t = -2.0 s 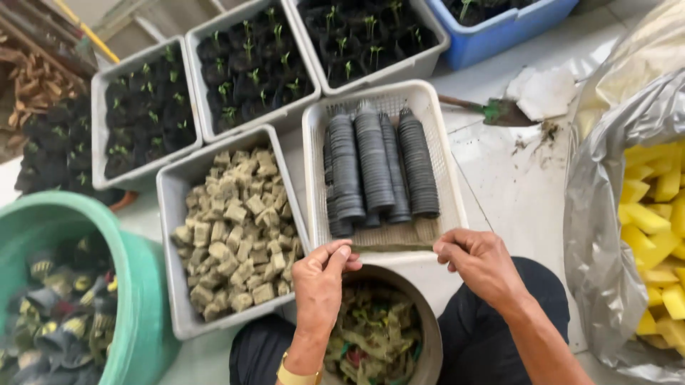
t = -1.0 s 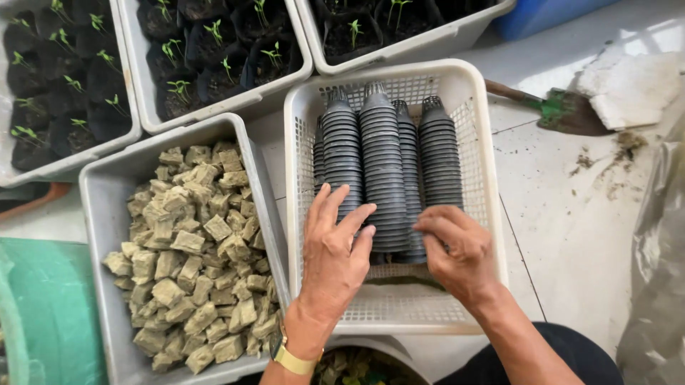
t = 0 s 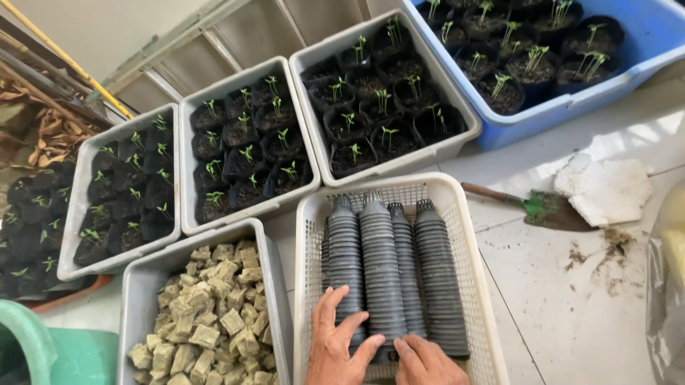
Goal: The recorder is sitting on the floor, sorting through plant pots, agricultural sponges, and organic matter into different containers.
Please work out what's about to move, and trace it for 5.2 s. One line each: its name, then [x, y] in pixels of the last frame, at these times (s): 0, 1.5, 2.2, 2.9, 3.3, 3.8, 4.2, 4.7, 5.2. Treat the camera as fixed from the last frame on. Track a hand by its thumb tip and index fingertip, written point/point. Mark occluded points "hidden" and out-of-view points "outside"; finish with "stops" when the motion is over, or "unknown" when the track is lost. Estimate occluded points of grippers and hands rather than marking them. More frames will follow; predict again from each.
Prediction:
left hand: [380, 343]/[364, 317] [381, 337]/[365, 316] [380, 341]/[363, 319] [381, 344]/[365, 321] [382, 345]/[366, 322] [382, 347]/[366, 323] [384, 349]/[367, 326] [320, 283]/[314, 268] [310, 261]/[290, 246]
right hand: [406, 362]/[401, 342] [411, 357]/[400, 341] [405, 353]/[398, 333] [407, 349]/[399, 326] [411, 347]/[400, 326] [408, 330]/[403, 307] [407, 328]/[400, 311] [408, 331]/[400, 317] [404, 330]/[397, 300]

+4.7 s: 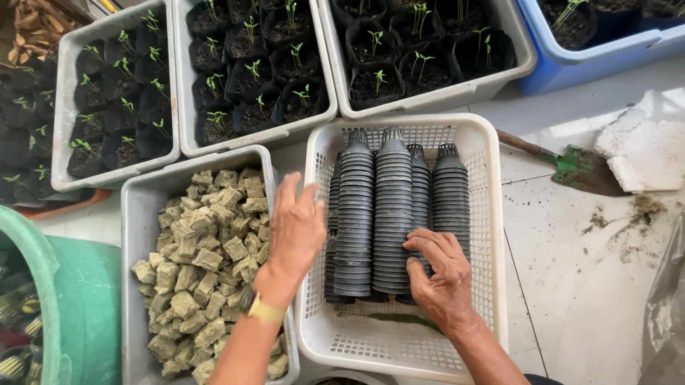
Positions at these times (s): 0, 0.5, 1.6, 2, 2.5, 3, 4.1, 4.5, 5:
left hand: [324, 204]/[319, 188] [314, 181]/[292, 164] [317, 182]/[303, 171] [314, 183]/[302, 174] stops
right hand: [416, 259]/[409, 244] [411, 257]/[408, 227] [415, 243]/[410, 228] [416, 235]/[408, 212] [411, 236]/[404, 216] [413, 235]/[402, 215] [407, 224]/[400, 201] [407, 222]/[400, 198] [400, 223]/[405, 181]

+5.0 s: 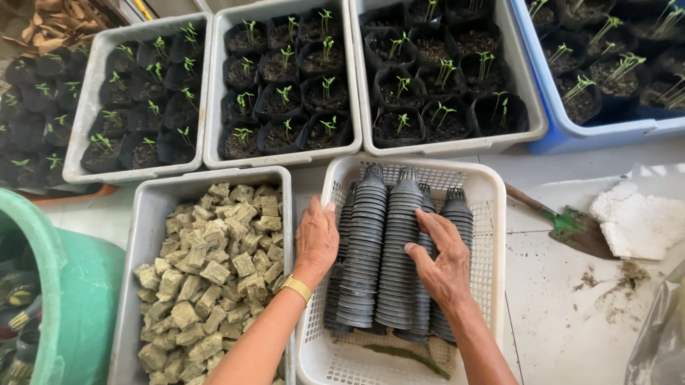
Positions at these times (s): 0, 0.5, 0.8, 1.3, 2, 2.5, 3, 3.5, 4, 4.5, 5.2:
right hand: [412, 247]/[420, 209] [415, 231]/[415, 209] [419, 227]/[415, 206] [416, 224]/[416, 203] [399, 216]/[409, 192] [439, 203]/[432, 189] [445, 198]/[443, 184] [430, 204]/[424, 186] [437, 203]/[434, 187] [464, 284]/[458, 272] [458, 352]/[453, 333]

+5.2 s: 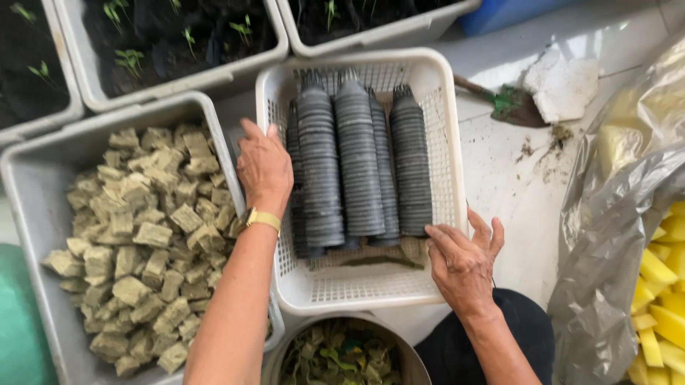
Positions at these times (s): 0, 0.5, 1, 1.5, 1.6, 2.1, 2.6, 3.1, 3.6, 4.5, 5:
right hand: [433, 243]/[426, 227] [440, 239]/[431, 223] [435, 240]/[426, 227] [431, 243]/[423, 225] [430, 244]/[422, 225] [434, 246]/[423, 226] [417, 237]/[422, 210] [415, 241]/[422, 215] [422, 232]/[422, 210] [414, 222]/[420, 195] [415, 222]/[420, 197]

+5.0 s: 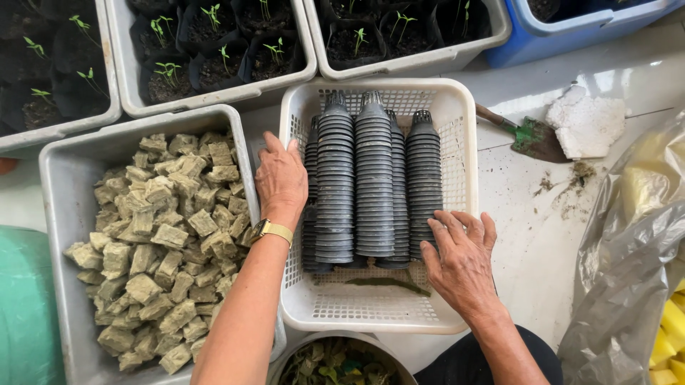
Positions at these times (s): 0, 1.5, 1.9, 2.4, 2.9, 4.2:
right hand: [425, 244]/[432, 220] [434, 219]/[434, 202] [429, 215]/[435, 190] [431, 210]/[435, 191] [433, 205]/[433, 186] [435, 190]/[428, 179]

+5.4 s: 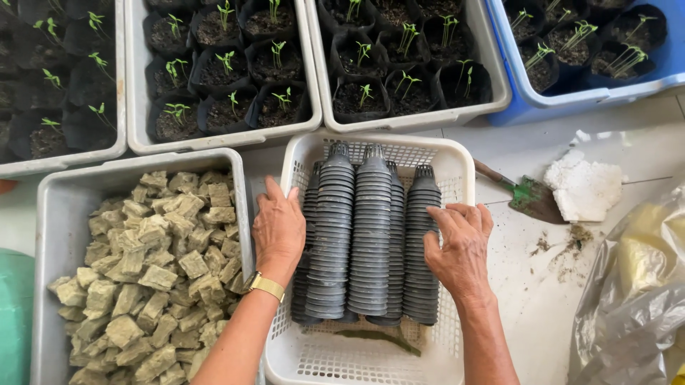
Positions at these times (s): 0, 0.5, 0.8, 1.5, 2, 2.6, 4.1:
left hand: [295, 189]/[269, 180] [297, 188]/[270, 178] [299, 187]/[271, 176] [300, 188]/[273, 176] [301, 185]/[275, 174] [302, 180]/[275, 170] [304, 179]/[277, 166]
right hand: [432, 234]/[428, 213] [429, 230]/[430, 205] [430, 231]/[431, 207] [433, 231]/[434, 206] [411, 228]/[420, 199] [364, 245]/[368, 211] [333, 313]/[328, 296]

